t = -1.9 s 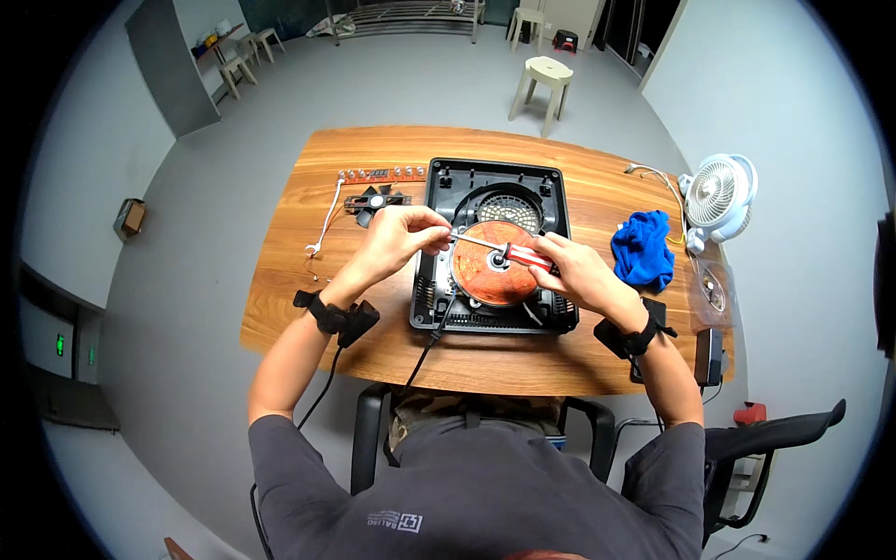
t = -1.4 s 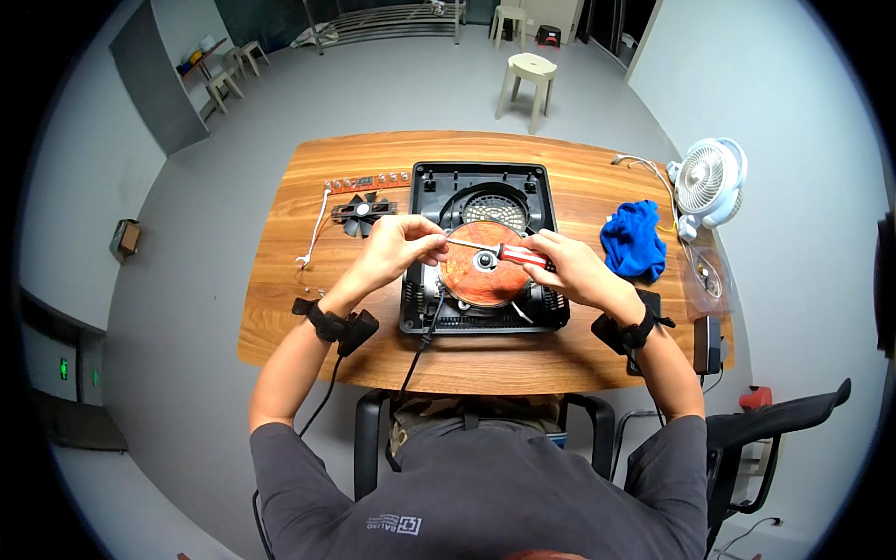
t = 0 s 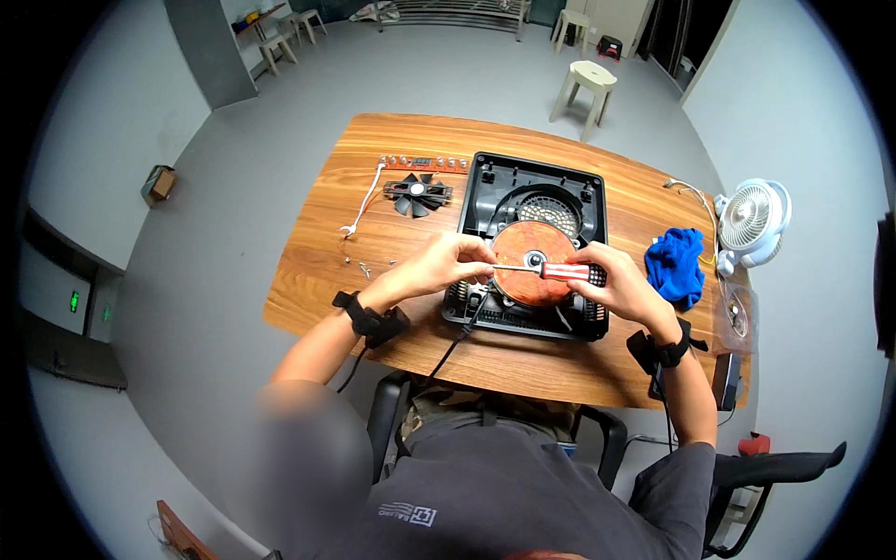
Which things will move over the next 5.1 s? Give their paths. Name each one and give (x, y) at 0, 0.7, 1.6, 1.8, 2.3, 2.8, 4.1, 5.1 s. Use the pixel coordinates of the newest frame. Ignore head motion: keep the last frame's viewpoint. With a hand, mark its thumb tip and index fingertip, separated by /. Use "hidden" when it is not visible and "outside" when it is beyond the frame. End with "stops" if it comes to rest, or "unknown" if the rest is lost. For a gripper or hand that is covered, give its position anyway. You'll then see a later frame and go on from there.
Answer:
red and white flag-patterned screwdriver: (554, 270) (659, 236) (628, 236) (624, 236) (618, 232) (603, 222) stops
small metal screw: (493, 266) (604, 215) (592, 237) (589, 239) (585, 240) hidden hidden hidden
left hand: (490, 271)/(494, 266) (537, 302)/(567, 255) (532, 310)/(568, 259) stops
right hand: (573, 283)/(574, 262) (673, 253)/(684, 236) (638, 250)/(646, 229) (631, 248)/(640, 230) (627, 243)/(634, 225) (606, 229)/(617, 209) (595, 204)/(611, 185) (584, 177)/(609, 195)

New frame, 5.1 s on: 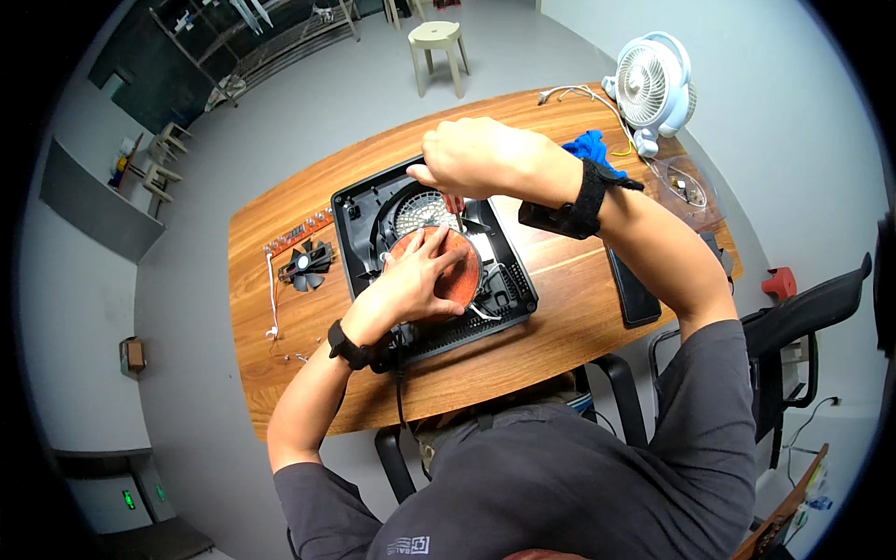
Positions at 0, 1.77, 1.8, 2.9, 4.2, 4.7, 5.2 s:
right hand: (411, 174)/(455, 169) (434, 193)/(443, 163) (435, 193)/(444, 162) (463, 199)/(462, 177) (451, 212)/(456, 187) stops

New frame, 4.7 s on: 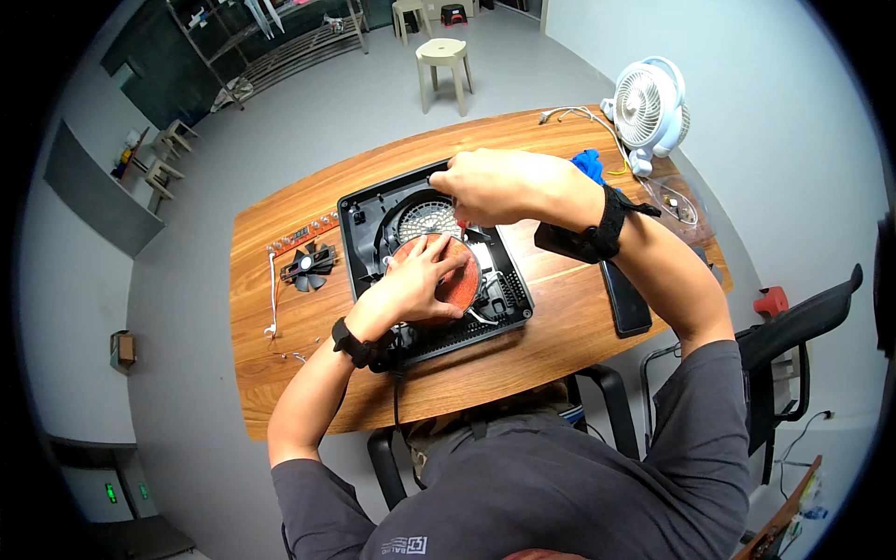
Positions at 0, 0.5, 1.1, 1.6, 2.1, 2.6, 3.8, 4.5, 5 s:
red and white flag-patterned screwdriver: (462, 223) (462, 217) (463, 221) (461, 219) (464, 218) (461, 201) (344, 295) (377, 274) (397, 248)
small metal screw: hidden hidden hidden hidden hidden hidden hidden (340, 301) (371, 274)
left hand: (455, 320)/(465, 258) (457, 320)/(465, 260) (455, 320)/(464, 259) (455, 321)/(465, 258) (456, 318)/(466, 257) (458, 319)/(466, 256) (322, 340)/(318, 333) (334, 305)/(337, 301) (368, 277)/(369, 274)
right hand: (459, 215)/(459, 191) (460, 215)/(460, 192) (465, 217)/(463, 198) (454, 217)/(453, 192) (463, 215)/(467, 197) (468, 190)/(478, 176) (348, 295)/(354, 269) (388, 271)/(390, 244) (416, 244)/(414, 220)

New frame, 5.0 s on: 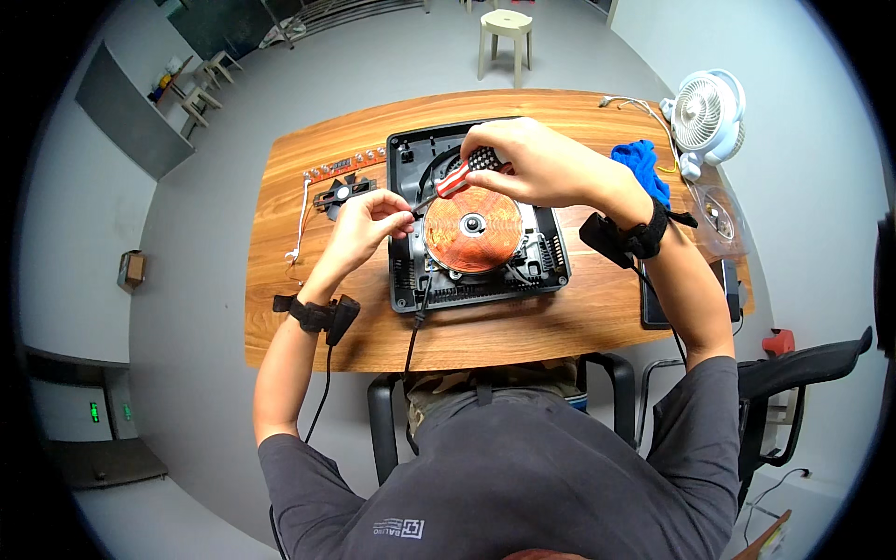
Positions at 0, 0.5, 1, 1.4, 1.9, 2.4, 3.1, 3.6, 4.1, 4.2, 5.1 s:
red and white flag-patterned screwdriver: (451, 183) (459, 178) (470, 184) (486, 211) (465, 243) (455, 249) (458, 240) (451, 246) (428, 262) (430, 264) (427, 257)
small metal screw: (412, 211) (417, 208) (423, 221) (455, 247) (447, 276) (446, 276) (446, 268) (446, 270) hidden hidden hidden
left hand: (408, 215)/(409, 212) (411, 213)/(411, 208) (419, 228)/(422, 217) (437, 257)/(449, 214) (454, 281)/(464, 242) (452, 282)/(465, 236) (448, 282)/(464, 235) (450, 281)/(459, 238) (452, 279)/(460, 227) (455, 274)/(463, 222) (446, 267)/(442, 244)
right hand: (473, 183)/(473, 160) (479, 175)/(481, 153) (490, 177)/(489, 154) (501, 211)/(498, 175) (480, 243)/(470, 212) (470, 249)/(457, 220) (473, 237)/(462, 210) (463, 245)/(454, 217) (432, 272)/(446, 236) (433, 273)/(449, 235) (436, 260)/(425, 223)

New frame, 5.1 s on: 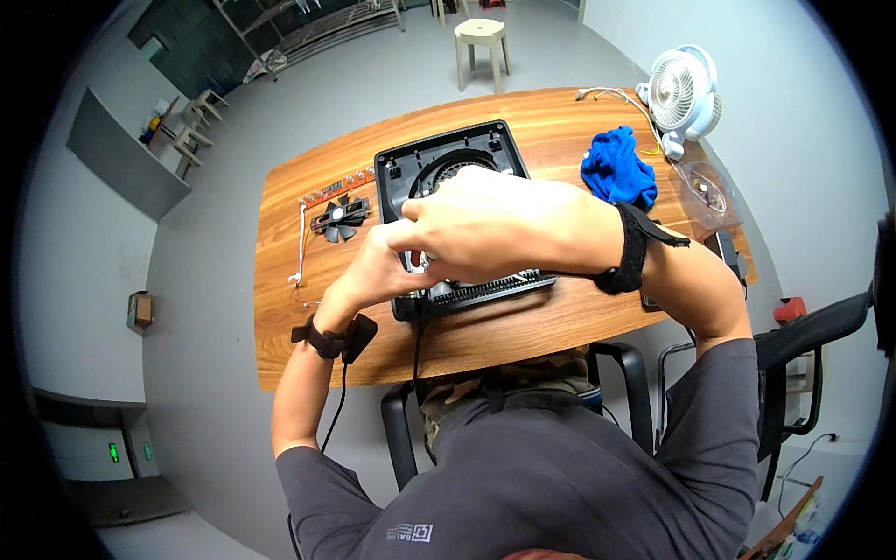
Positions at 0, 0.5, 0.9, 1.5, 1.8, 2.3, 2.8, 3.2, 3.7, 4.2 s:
red and white flag-patterned screwdriver: (417, 260) hidden hidden hidden (405, 266) (407, 252) (412, 253) (407, 246) (397, 230) (406, 234)
left hand: (440, 271)/(434, 250) (438, 269)/(431, 244) (438, 266)/(428, 238) (440, 272)/(431, 240) (430, 285)/(425, 256) (438, 272)/(429, 239) (441, 272)/(434, 242) (430, 266)/(423, 240) (403, 246)/(396, 224) (414, 253)/(408, 230)
right hand: (426, 263)/(412, 229) (417, 250)/(428, 235) (411, 258)/(429, 237) (421, 255)/(440, 242) (416, 271)/(421, 246) (419, 252)/(430, 235) (435, 250)/(446, 237) (430, 243)/(446, 229) (407, 234)/(407, 206) (402, 266)/(406, 226)

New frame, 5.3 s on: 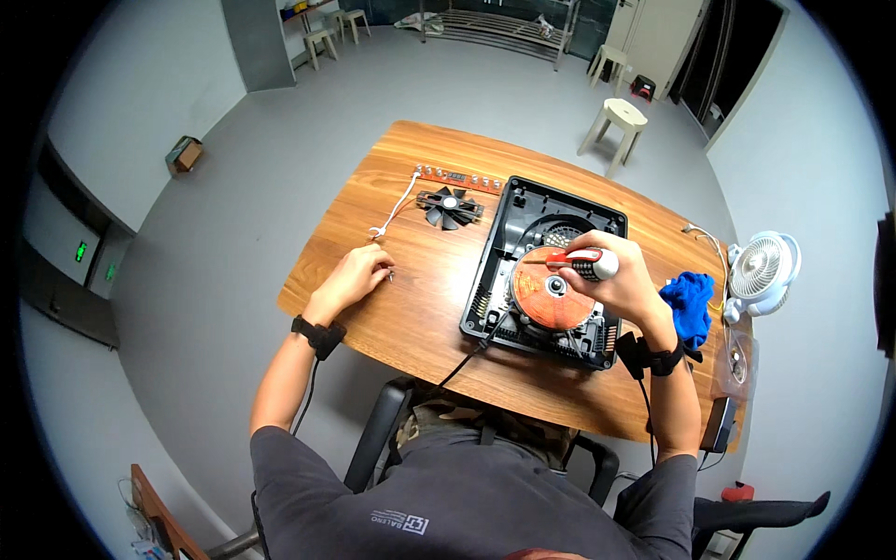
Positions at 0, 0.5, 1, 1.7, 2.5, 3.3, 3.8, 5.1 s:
red and white flag-patterned screwdriver: (560, 260) (658, 271) (631, 305) stops
black cooling fan: (449, 207) (449, 207) (449, 207) (454, 207) (463, 155) (452, 166) (440, 170) (399, 160)
left hand: (388, 271)/(389, 265) (411, 252)/(412, 244) (418, 220)/(420, 210) (442, 210)/(453, 194) (454, 163)/(459, 136) (443, 175)/(442, 150) (438, 177)/(433, 155) (401, 166)/(388, 151)
right hand: (562, 275)/(572, 253) (654, 290)/(653, 266) (635, 337)/(628, 303) (629, 338)/(616, 308) (668, 316)/(680, 284) stops

